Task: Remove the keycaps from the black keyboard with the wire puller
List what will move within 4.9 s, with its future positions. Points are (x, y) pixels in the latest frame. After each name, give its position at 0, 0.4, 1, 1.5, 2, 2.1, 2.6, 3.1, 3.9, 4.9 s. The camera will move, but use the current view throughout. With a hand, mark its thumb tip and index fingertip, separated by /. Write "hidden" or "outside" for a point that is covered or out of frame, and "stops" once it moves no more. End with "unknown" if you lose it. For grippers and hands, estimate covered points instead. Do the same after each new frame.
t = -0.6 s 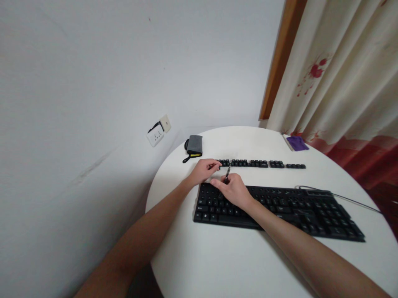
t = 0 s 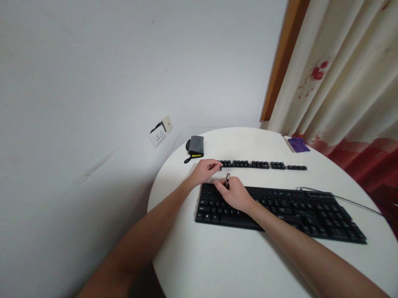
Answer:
wire keycap puller: (227, 181) (229, 180) (241, 174) (242, 174) (242, 174) (243, 174) (249, 172) stops
black keycap: hidden hidden (224, 178) (227, 174) (226, 174) (226, 173) (221, 167) stops
left hand: (220, 166)/(223, 166) (220, 166)/(223, 166) (223, 166)/(226, 167) (229, 175)/(230, 170) (228, 180)/(228, 170) (229, 180)/(227, 171) (224, 168)/(224, 165) (227, 173)/(226, 173) (223, 171)/(226, 158) (224, 171)/(223, 156)
right hand: (215, 181)/(223, 195) (219, 180)/(222, 194) (232, 165)/(229, 177) (232, 165)/(230, 176) (234, 165)/(230, 175) (234, 164)/(230, 175) (241, 161)/(235, 170) stops

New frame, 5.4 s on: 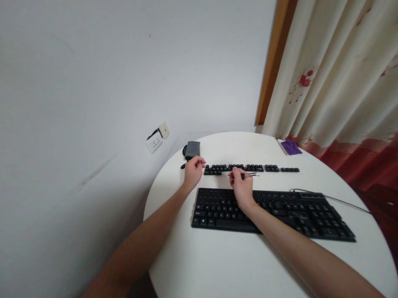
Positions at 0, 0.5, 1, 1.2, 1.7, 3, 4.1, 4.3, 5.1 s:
wire keycap puller: (243, 175) (228, 182) (225, 184) (224, 192) (226, 181) (239, 173) (241, 170) (244, 170) (246, 169)
black keycap: hidden hidden hidden hidden hidden (226, 180) (227, 173) (227, 172) (225, 176)
left hand: (200, 165)/(206, 163) (204, 167)/(212, 166) (205, 168)/(212, 166) (205, 168)/(213, 167) (208, 169)/(215, 169) (227, 187)/(227, 175) (227, 176)/(229, 174) (227, 174)/(229, 171) (225, 178)/(226, 178)
right hand: (234, 166)/(230, 177) (217, 182)/(223, 186) (215, 190)/(222, 198) (212, 196)/(222, 203) (216, 183)/(221, 197) (230, 168)/(229, 179) (232, 165)/(228, 170) (237, 163)/(232, 169) (241, 165)/(236, 170)

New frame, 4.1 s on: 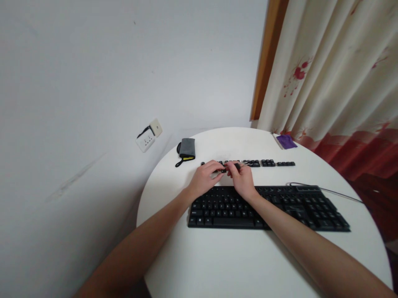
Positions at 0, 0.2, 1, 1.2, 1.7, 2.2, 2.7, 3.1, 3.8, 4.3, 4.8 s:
wire keycap puller: (238, 166) (240, 166) (242, 165) (242, 164) (242, 164) (241, 164) (242, 164) (242, 164) (239, 165) (225, 177) (223, 190)
left hand: (224, 173)/(226, 171) (223, 171)/(225, 168) (221, 175)/(222, 175) (220, 172)/(221, 171) (220, 172)/(221, 157) (221, 172)/(218, 155) (221, 172)/(218, 155) (220, 166)/(216, 153) (217, 169)/(222, 170) (218, 174)/(223, 174) (219, 173)/(224, 173)
right hand: (228, 162)/(224, 167) (233, 160)/(228, 166) (237, 161)/(233, 167) (238, 161)/(232, 167) (237, 161)/(232, 166) (236, 160)/(232, 166) (236, 160)/(232, 166) (237, 160)/(232, 166) (233, 160)/(230, 167) (216, 176)/(221, 190) (214, 191)/(226, 199)

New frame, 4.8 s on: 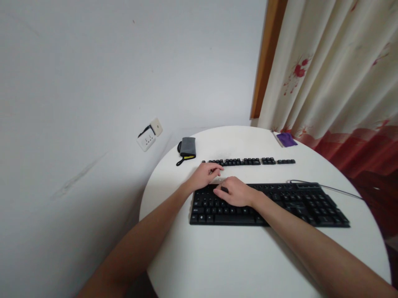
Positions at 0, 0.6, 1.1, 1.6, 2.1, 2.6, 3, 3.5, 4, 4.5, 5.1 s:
wire keycap puller: (224, 188) (225, 181) (225, 181) (236, 168) (238, 169) (235, 173) (236, 170) (241, 169) (232, 171) (231, 172) (231, 166)
black keycap: hidden hidden hidden (227, 183) (226, 177) (225, 176) (225, 175) (225, 172) (222, 167) (222, 167) (229, 170)
left hand: (219, 171)/(224, 171) (216, 174)/(225, 172) (218, 174)/(225, 173) (220, 170)/(225, 172) (226, 181)/(226, 177) (225, 179)/(224, 175) (226, 180)/(226, 170) (225, 174)/(228, 172) (222, 169)/(222, 166) (221, 168)/(219, 165) (202, 152)/(208, 157)
right hand: (215, 189)/(227, 196) (214, 182)/(223, 195) (213, 182)/(224, 195) (225, 163)/(227, 178) (227, 164)/(227, 175) (223, 170)/(221, 177) (224, 166)/(223, 174) (231, 160)/(228, 171) (225, 168)/(221, 168) (222, 171)/(220, 168) (230, 170)/(229, 170)

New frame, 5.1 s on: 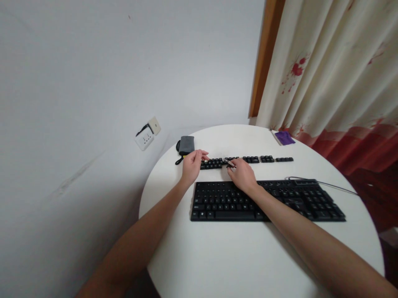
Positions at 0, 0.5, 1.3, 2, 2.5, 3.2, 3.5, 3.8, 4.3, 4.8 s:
wire keycap puller: (231, 164) (232, 165) (229, 161) (229, 160) (257, 153) (268, 171) (268, 172) (268, 172) (261, 174) (237, 181)
left hand: (202, 149)/(208, 154) (201, 150)/(207, 157) (200, 150)/(206, 159) (201, 151)/(207, 159) (190, 145)/(198, 153) (194, 156)/(196, 162) (195, 156)/(196, 163) (196, 155)/(198, 163) (201, 154)/(202, 161) (210, 157)/(212, 165)
right hand: (229, 168)/(229, 168) (229, 173)/(232, 172) (229, 169)/(228, 168) (228, 168)/(227, 168) (257, 142)/(247, 149) (269, 161)/(264, 169) (270, 161)/(264, 169) (269, 161)/(264, 169) (252, 174)/(252, 176) (234, 185)/(236, 191)

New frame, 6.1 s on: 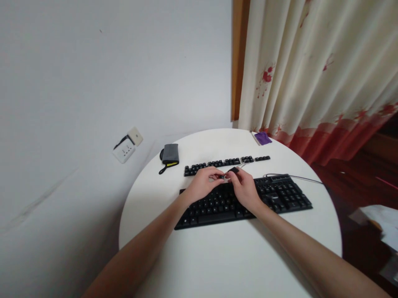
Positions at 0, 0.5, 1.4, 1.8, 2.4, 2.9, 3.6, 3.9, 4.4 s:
wire keycap puller: (234, 171) (235, 170) (235, 170) (235, 170) (234, 178) (229, 186) (230, 188) (226, 173) (212, 166)
black keycap: (223, 179) (224, 179) (226, 181) (223, 184) (219, 189) (219, 190) (222, 194) (220, 177) (212, 171)
left hand: (225, 180)/(227, 177) (225, 181)/(228, 179) (225, 182)/(230, 180) (224, 183)/(227, 183) (223, 193)/(220, 186) (219, 192)/(219, 189) (225, 198)/(225, 193) (216, 184)/(215, 173) (163, 156)/(175, 162)
right hand: (229, 172)/(227, 177) (230, 171)/(228, 176) (231, 171)/(230, 179) (230, 172)/(229, 181) (229, 177)/(228, 183) (222, 193)/(222, 192) (226, 194)/(225, 195) (221, 178)/(224, 180) (214, 173)/(216, 174)

